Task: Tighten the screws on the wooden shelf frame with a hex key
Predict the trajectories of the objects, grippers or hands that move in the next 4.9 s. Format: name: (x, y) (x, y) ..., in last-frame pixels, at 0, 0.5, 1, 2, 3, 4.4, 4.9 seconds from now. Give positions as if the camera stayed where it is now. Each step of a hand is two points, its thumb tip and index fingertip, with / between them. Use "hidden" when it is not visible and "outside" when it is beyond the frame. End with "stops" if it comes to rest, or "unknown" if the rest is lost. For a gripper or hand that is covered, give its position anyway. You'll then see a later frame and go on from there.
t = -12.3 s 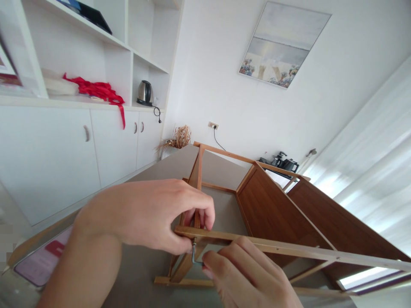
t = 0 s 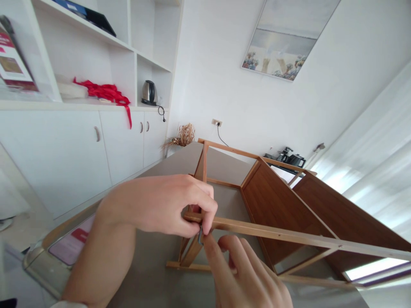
silver L-shaped hex key: (202, 239) (201, 239) (199, 243) (207, 241) (210, 244) (205, 240) (206, 242)
left hand: (194, 224)/(202, 239) (194, 224)/(203, 240) (193, 222)/(199, 239) (195, 222)/(201, 239) (195, 222)/(202, 240) (199, 225)/(213, 222) (197, 223)/(214, 224)

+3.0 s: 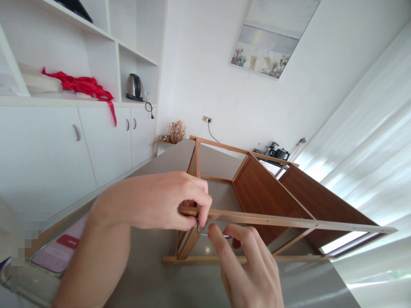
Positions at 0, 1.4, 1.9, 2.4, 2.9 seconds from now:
left hand: (191, 216)/(198, 231) (195, 218)/(208, 214) (193, 217)/(209, 216) (193, 216)/(208, 216) (191, 218)/(203, 214)
right hand: (231, 241)/(212, 229) (205, 241)/(198, 230) (211, 242)/(204, 231) (202, 243)/(196, 236) (194, 244)/(190, 254)

